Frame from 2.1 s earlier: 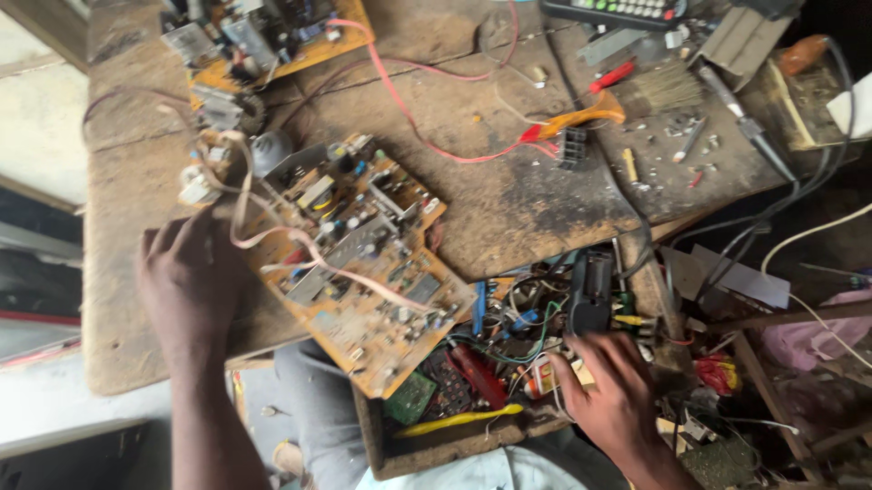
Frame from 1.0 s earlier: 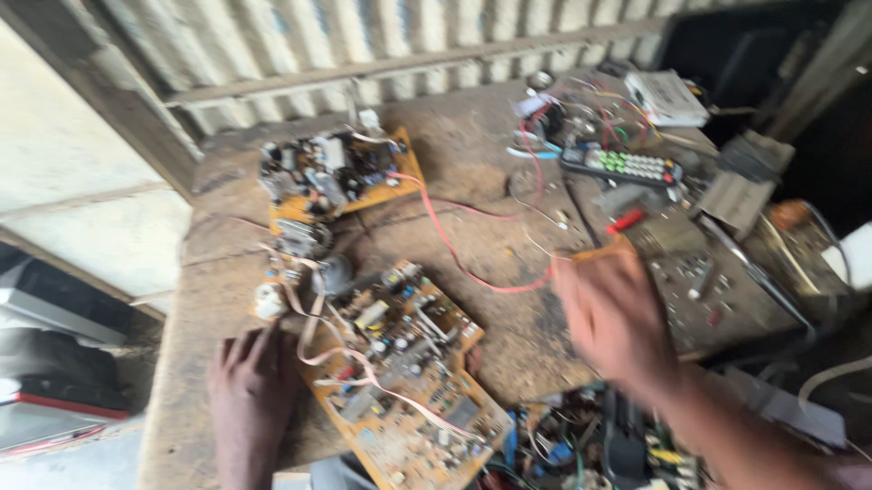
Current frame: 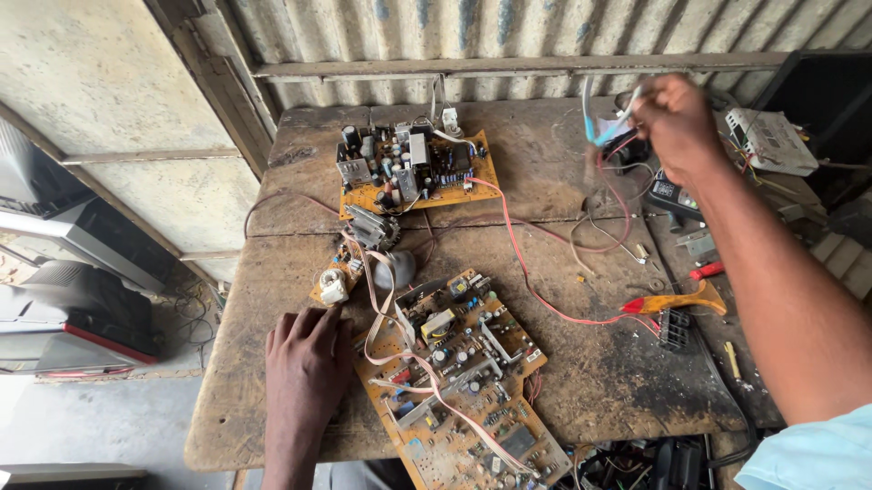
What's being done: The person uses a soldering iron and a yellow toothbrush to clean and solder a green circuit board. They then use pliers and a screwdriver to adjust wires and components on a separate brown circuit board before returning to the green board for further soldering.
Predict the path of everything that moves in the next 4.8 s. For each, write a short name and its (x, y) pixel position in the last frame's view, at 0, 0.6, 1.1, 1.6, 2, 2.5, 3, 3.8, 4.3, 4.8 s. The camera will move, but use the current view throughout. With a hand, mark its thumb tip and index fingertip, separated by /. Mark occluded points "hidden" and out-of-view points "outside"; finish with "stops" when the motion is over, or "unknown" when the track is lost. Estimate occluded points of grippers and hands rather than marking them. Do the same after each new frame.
blue-handled long-nose pliers: (599, 135) (620, 349) outside outside outside (533, 451) (522, 430) stops
large brown circuit board with green underside: (456, 387) (456, 387) (456, 387) (456, 387) (456, 387) (456, 387) (449, 404) stops
left hand: (347, 326)/(339, 307) (329, 375)/(312, 355) outside/(485, 424) outside/(508, 419) (498, 451)/(461, 380) (441, 388)/(394, 322) (438, 410)/(412, 317) (439, 408)/(415, 315) (435, 411)/(423, 315) (440, 409)/(426, 316)
right hand: (631, 105)/(632, 91) (717, 325)/(706, 345) outside outside outside (570, 468)/(541, 448) (564, 442)/(522, 438) (556, 446)/(520, 439) (552, 442)/(525, 441) (546, 445)/(532, 448)

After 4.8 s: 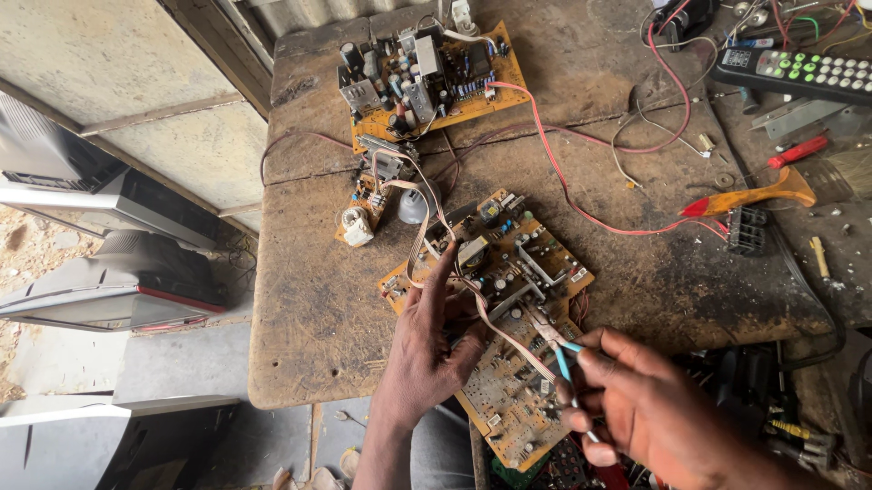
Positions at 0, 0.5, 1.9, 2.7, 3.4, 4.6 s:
blue-handled long-nose pliers: (559, 346) (560, 345) (566, 338) (561, 334) (632, 331) (649, 294)
large brown circuit board with green underside: (490, 324) (491, 323) (494, 320) (495, 319) (509, 326) (473, 349)
left hand: (474, 334)/(447, 243) (474, 332)/(444, 246) (476, 329)/(445, 245) (474, 330)/(445, 246) (483, 335)/(461, 256) (483, 306)/(512, 280)
right hand: (589, 359)/(575, 362) (572, 365)/(569, 368) (603, 342)/(560, 342) (588, 350)/(571, 356) (635, 384)/(629, 328) (513, 329)/(513, 313)

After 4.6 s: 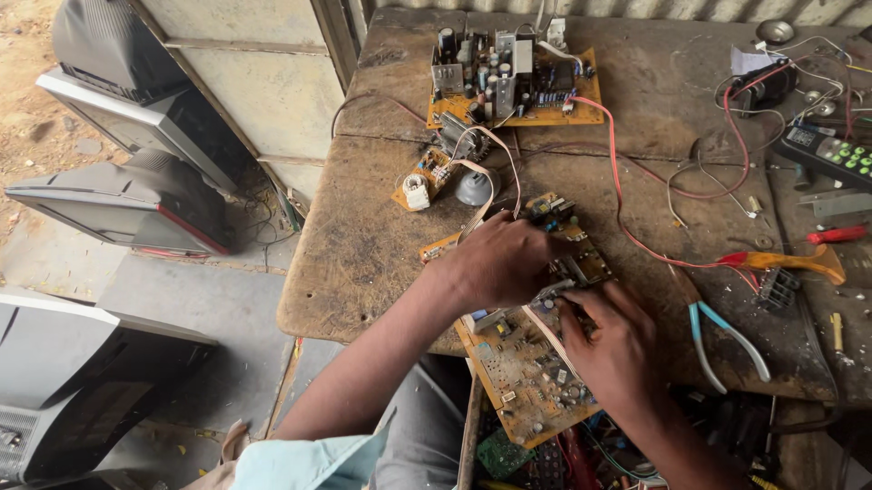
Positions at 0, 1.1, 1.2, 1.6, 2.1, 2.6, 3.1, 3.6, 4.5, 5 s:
large brown circuit board with green underside: (525, 316) (528, 315) (529, 315) (531, 315) (532, 317) (532, 316) (535, 317) (534, 316) (546, 310) (558, 309)
left hand: (545, 277)/(579, 259) (545, 295)/(576, 227) (545, 296)/(575, 229) (548, 293)/(572, 238) (551, 281)/(570, 245) (552, 280)/(572, 240) (553, 280)/(574, 241) (552, 281)/(575, 239) (565, 280)/(605, 270) (579, 277)/(615, 264)
right hand: (565, 307)/(568, 292) (566, 312)/(567, 299) (567, 311)/(568, 300) (566, 311)/(570, 299) (565, 310)/(571, 298) (562, 313)/(568, 300) (565, 313)/(568, 298) (563, 311)/(569, 296) (708, 345)/(754, 323) (707, 352)/(771, 323)

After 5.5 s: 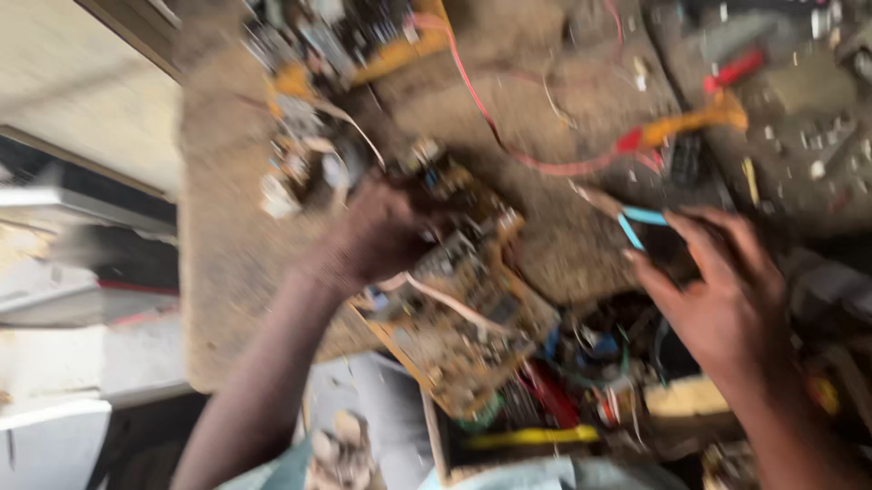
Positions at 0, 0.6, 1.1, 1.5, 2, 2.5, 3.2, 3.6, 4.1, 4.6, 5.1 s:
large brown circuit board with green underside: (443, 279) (438, 276) (443, 266) (444, 264) (434, 272) (431, 271) (429, 271) (429, 271) stops
long screwdriver with red handle: (545, 388) (545, 388) (532, 370) (534, 369) (658, 414) (615, 372) (647, 292) (635, 301) (641, 306) (644, 300) (618, 321)
right hand: (641, 249)/(674, 208) (553, 413)/(557, 390) (539, 395)/(551, 376) (548, 398)/(562, 385) (659, 443)/(688, 402) (589, 397)/(589, 386) (519, 277)/(526, 257) (518, 281)/(521, 263) (519, 281)/(523, 261) (520, 280)/(528, 262) (508, 284)/(516, 266)

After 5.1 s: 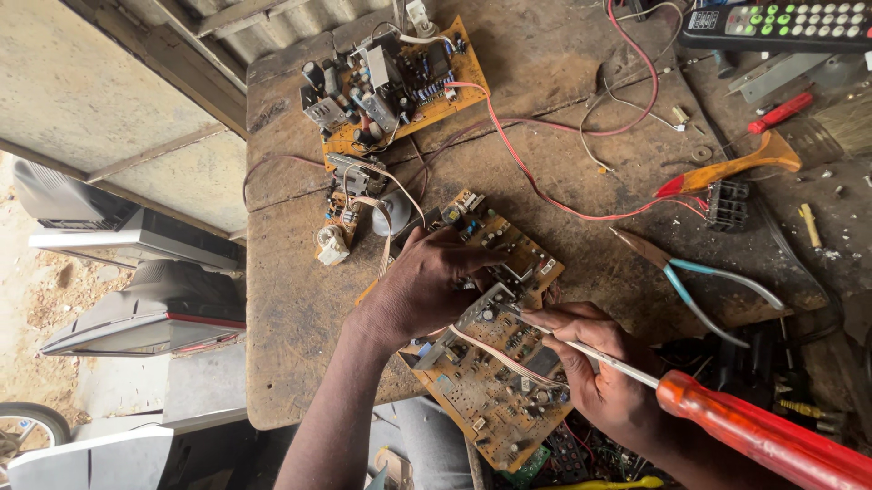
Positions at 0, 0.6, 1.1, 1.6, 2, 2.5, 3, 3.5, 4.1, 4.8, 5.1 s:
large brown circuit board with green underside: (474, 324) (477, 324) (480, 323) (480, 323) (480, 325) (474, 328) (464, 336) (446, 345) (456, 340) stops
long screwdriver with red handle: (672, 392) (688, 371) (693, 343) (688, 360) (686, 358) (609, 433) (556, 483) stops
left hand: (487, 295)/(512, 255) (494, 295)/(515, 257) (498, 294)/(517, 257) (502, 292)/(520, 254) (495, 294)/(516, 255) (479, 294)/(506, 264) (471, 303)/(505, 275) (468, 308)/(496, 280) (470, 302)/(500, 279) (474, 304)/(484, 286) (473, 306)/(490, 289)
right hand: (552, 346)/(560, 329) (563, 343)/(568, 324) (566, 336)/(574, 322) (569, 339)/(573, 322) (563, 340)/(568, 322) (677, 404)/(660, 385) (618, 431)/(613, 411) (493, 333)/(494, 319) (583, 277)/(588, 265) (494, 317)/(491, 289) (487, 314)/(490, 292)

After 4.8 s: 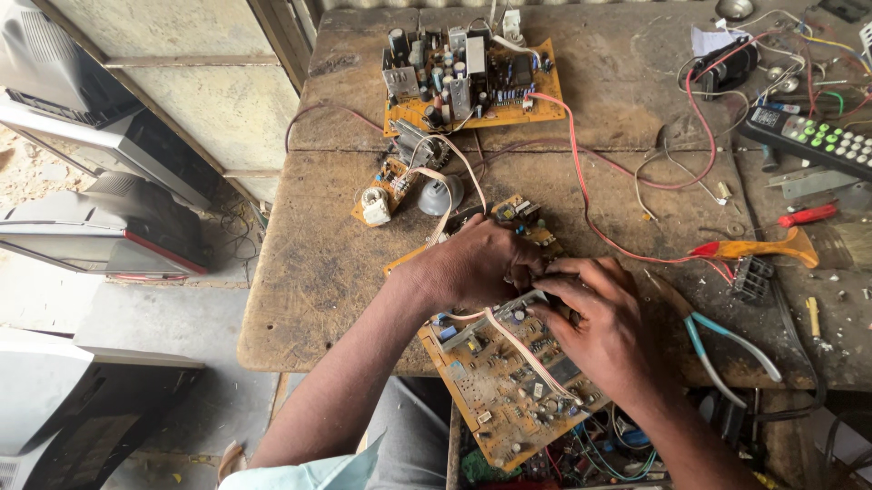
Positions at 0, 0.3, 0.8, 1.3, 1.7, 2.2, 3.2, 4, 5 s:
large brown circuit board with green underside: (501, 327) (502, 325) (503, 326) (502, 326) (510, 332) (527, 330) (558, 251) (522, 300) (530, 290)
left hand: (521, 297)/(535, 283) (519, 298)/(540, 287) (531, 295)/(543, 285) (534, 292)/(543, 275) (554, 283)/(570, 249) (484, 267)/(466, 209) (389, 281)/(353, 228) (419, 309)/(412, 284) (502, 358)/(506, 345)
right hand: (537, 314)/(544, 287) (532, 309)/(543, 289) (537, 312)/(541, 284) (539, 312)/(543, 281) (570, 312)/(576, 279) (639, 310)/(654, 283) (694, 267)/(667, 267) (541, 404)/(577, 309) (552, 400)/(586, 317)

